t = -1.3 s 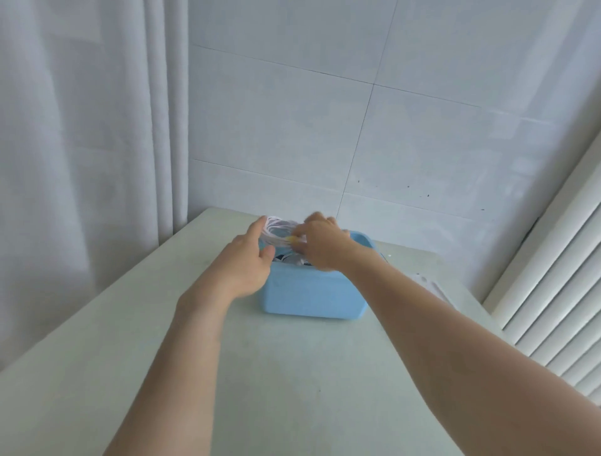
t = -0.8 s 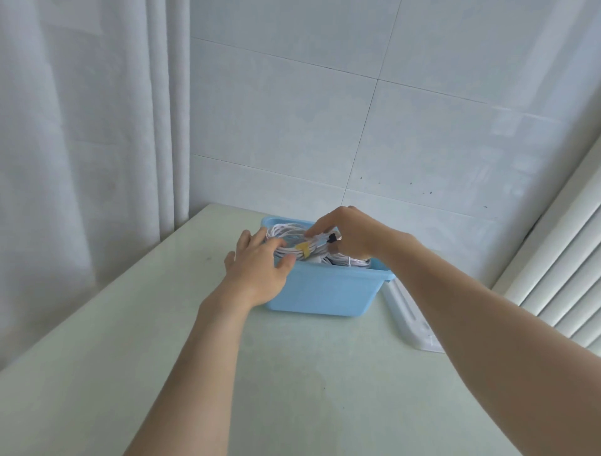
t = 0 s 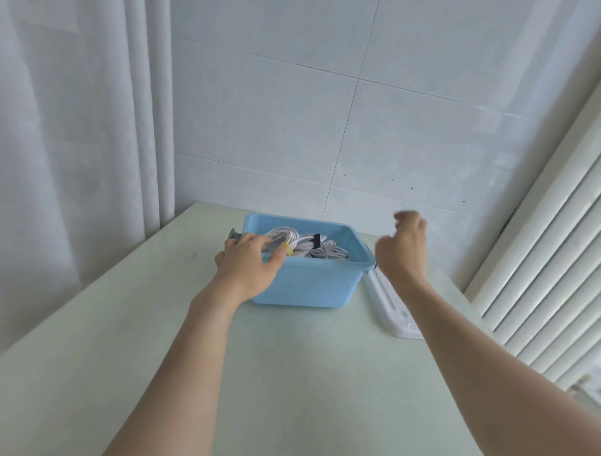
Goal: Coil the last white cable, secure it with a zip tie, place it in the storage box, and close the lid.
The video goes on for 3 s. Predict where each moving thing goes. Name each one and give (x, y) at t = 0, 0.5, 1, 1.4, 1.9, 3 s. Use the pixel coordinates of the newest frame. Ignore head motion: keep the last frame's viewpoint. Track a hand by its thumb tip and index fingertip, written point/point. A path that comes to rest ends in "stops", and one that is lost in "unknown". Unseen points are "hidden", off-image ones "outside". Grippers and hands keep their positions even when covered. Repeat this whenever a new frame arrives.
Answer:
white box lid with gray handle: (394, 306) (418, 280) (287, 228) (301, 230) (309, 235) (308, 237)
left hand: (285, 246)/(272, 239) (282, 253)/(250, 230) (288, 250)/(255, 220) (260, 237)/(228, 216) (255, 230)/(248, 231) (244, 237)/(242, 248)
right hand: (390, 242)/(395, 218) (405, 285)/(403, 284) (345, 253)/(331, 241) (350, 250)/(352, 242) (352, 254)/(350, 246) (359, 248)/(371, 247)

